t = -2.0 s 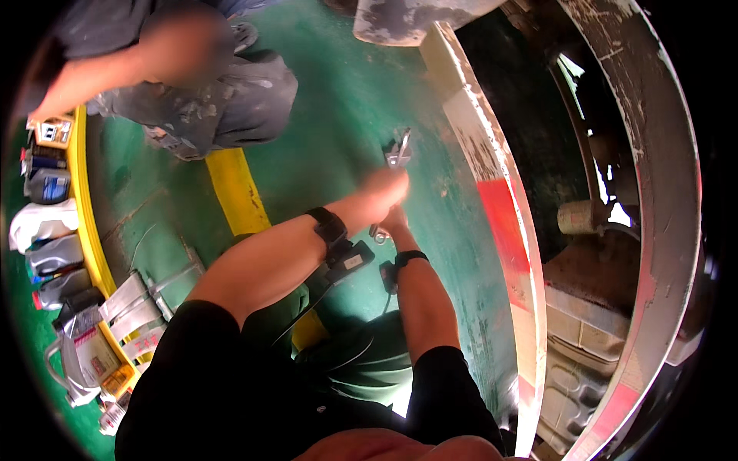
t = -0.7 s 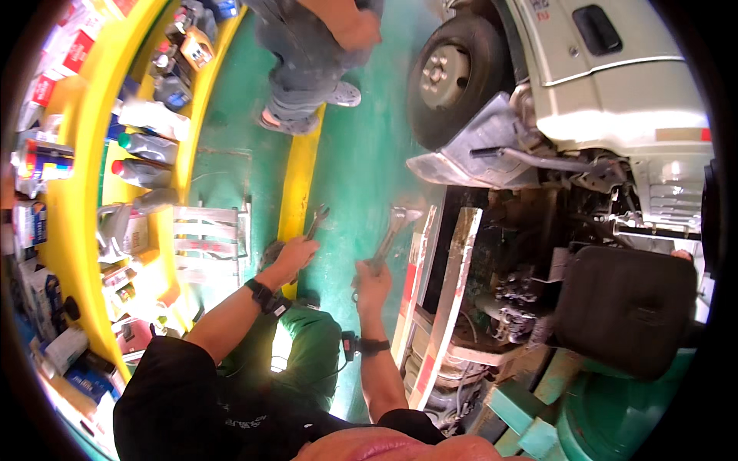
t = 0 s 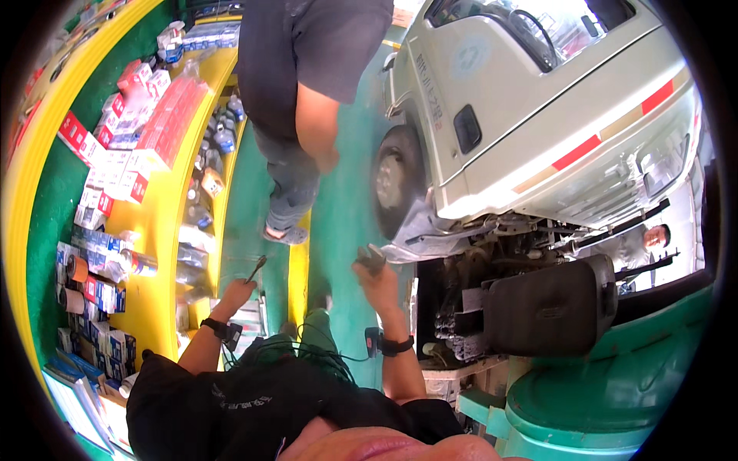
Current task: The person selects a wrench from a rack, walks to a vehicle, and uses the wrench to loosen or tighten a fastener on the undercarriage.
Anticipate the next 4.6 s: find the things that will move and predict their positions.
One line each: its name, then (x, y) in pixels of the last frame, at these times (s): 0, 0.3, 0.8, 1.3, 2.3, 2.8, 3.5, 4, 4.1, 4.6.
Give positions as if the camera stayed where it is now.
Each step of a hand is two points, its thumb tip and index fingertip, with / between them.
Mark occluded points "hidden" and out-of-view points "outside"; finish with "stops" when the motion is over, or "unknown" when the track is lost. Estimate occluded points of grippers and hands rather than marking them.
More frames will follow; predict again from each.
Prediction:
slim steel open-end wrench: (247, 282) (234, 218) (208, 166) (281, 19) (318, 2) outside outside outside outside outside
large silver adjustable wrench: (374, 266) (401, 198) (393, 108) (389, 64) (382, 33) (381, 35) (394, 33) (388, 23) (387, 24) (400, 36)
left hand: (254, 282)/(250, 290) (237, 230)/(237, 229) (217, 165)/(218, 175) (284, 18)/(280, 26) outside outside outside outside outside outside
right hand: (354, 263)/(367, 248) (386, 194)/(392, 184) (385, 111)/(387, 109) (380, 65)/(383, 67) (377, 31)/(380, 35) (378, 34)/(379, 37) (389, 30)/(391, 34) (386, 21)/(384, 23) (385, 23)/(382, 25) (400, 33)/(397, 37)

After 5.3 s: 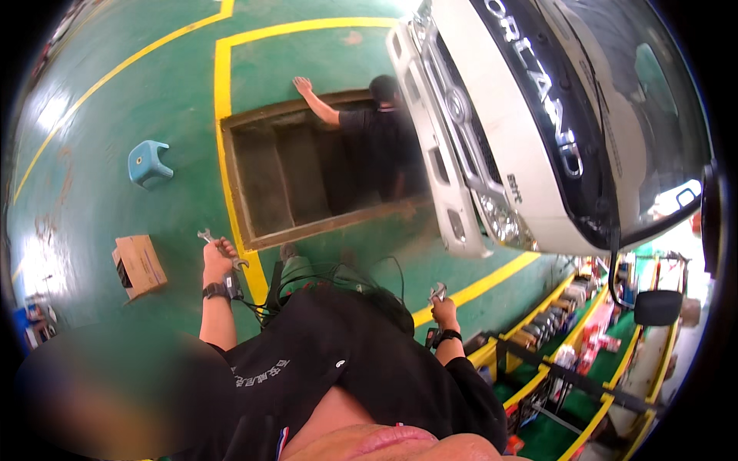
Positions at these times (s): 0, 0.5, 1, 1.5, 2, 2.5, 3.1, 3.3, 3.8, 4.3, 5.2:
slim steel open-end wrench: (223, 249) (235, 211) (261, 193) (428, 268) (533, 349) (566, 339) (598, 312) (606, 298) (617, 262) (626, 246) (617, 225)
large silver adjustable wrench: (439, 298) (409, 353) (402, 344) (370, 400) (396, 405) (420, 402) (503, 367) (530, 348) (559, 324) (579, 295) (591, 241)
left hand: (221, 241)/(223, 241) (236, 209)/(239, 209) (248, 191)/(252, 195) (366, 237)/(359, 243) (477, 299)/(469, 301) (520, 310)/(515, 311) (559, 293)/(554, 293) (567, 281)/(563, 282) (580, 255)/(578, 256) (593, 241)/(591, 242) (591, 234)/(590, 234)
right hand: (434, 298)/(434, 306) (405, 348)/(403, 362) (398, 341)/(394, 354) (371, 396)/(364, 402) (398, 400)/(390, 405) (423, 396)/(416, 398) (506, 361)/(501, 365) (532, 346)/(528, 350) (560, 320)/(556, 324) (580, 291)/(577, 296) (593, 242)/(592, 245)

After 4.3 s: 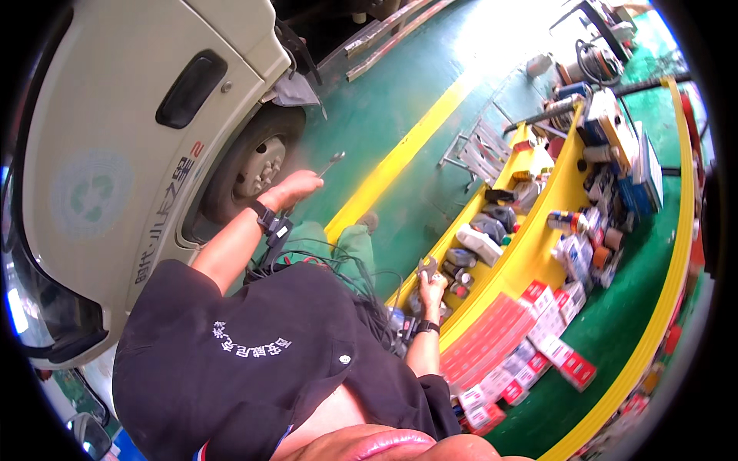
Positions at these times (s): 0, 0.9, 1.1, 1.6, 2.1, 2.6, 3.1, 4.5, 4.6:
slim steel open-end wrench: (319, 174) (370, 107) (375, 117) (369, 116) (352, 102) (342, 99) (338, 92) stops
large silver adjustable wrench: (430, 277) (429, 132) (413, 140) (385, 138) (362, 116) (347, 102) (342, 98) (348, 93) (348, 93)
left hand: (318, 184)/(313, 191) (368, 137)/(369, 139) (376, 145)/(375, 145) (374, 137)/(372, 135) (359, 117)/(360, 115) (358, 107)/(352, 107) (357, 112)/(353, 115) (360, 127)/(359, 130) (360, 127)/(359, 130)
right hand: (421, 272)/(420, 283) (428, 132)/(430, 138) (410, 138)/(413, 143) (382, 134)/(386, 142) (359, 116)/(362, 120) (345, 105)/(349, 108) (344, 97)/(343, 91) (344, 72)/(347, 74) (344, 72)/(347, 74)

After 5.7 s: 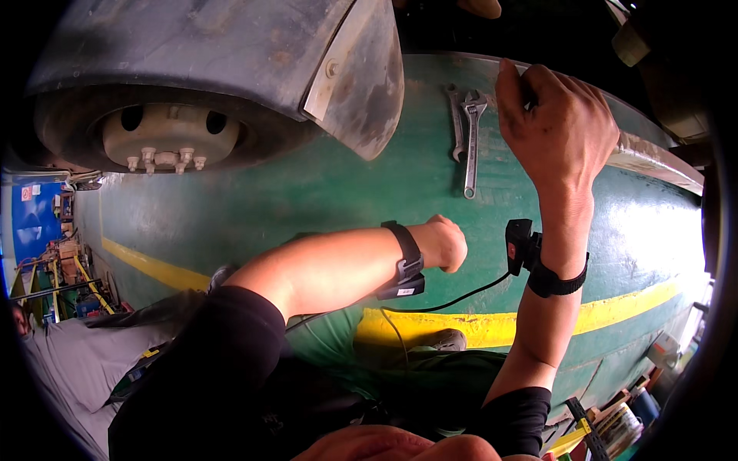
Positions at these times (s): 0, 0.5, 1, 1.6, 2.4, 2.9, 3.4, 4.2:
left hand: (439, 258)/(441, 254) (439, 255)/(441, 253) (439, 251)/(438, 248) (438, 254)/(436, 248) (440, 254)/(437, 249) (437, 253)/(438, 247) (434, 247)/(436, 250) (435, 242)/(431, 238)
right hand: (517, 69)/(535, 101) (516, 70)/(533, 100) (520, 65)/(532, 88) (517, 69)/(530, 92) (516, 68)/(527, 92) (514, 67)/(528, 94) (506, 68)/(525, 92) (650, 106)/(647, 104)

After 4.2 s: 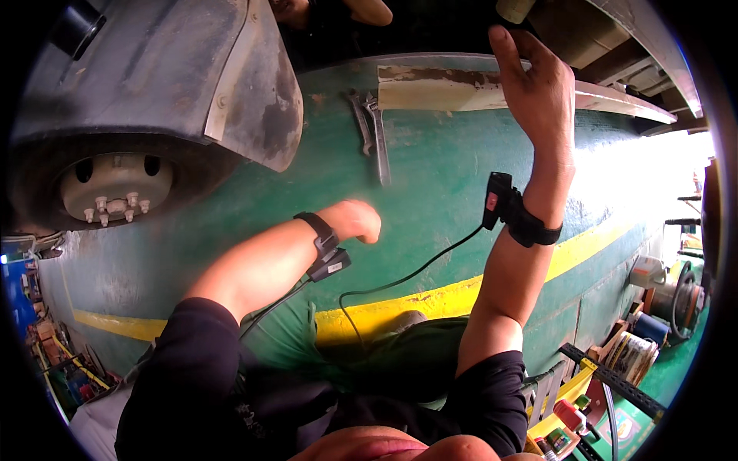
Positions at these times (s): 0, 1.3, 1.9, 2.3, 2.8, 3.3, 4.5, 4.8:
right hand: (492, 37)/(501, 40) (406, 98)/(434, 78) (406, 96)/(428, 69) unknown

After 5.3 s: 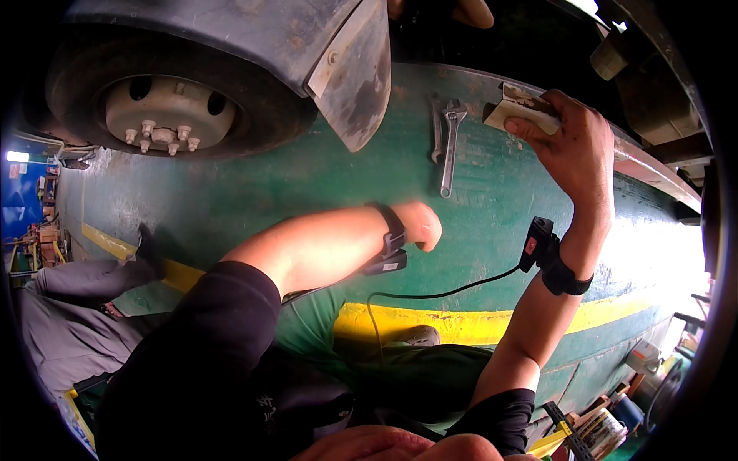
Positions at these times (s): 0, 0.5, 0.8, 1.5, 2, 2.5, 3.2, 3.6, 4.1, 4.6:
right hand: (511, 124)/(539, 103) (513, 122)/(540, 104) (513, 125)/(542, 105) (519, 123)/(544, 108) (512, 122)/(543, 107) (515, 122)/(542, 106) (309, 111)/(367, 101) (315, 97)/(365, 93) (294, 108)/(343, 112) (296, 95)/(335, 110)

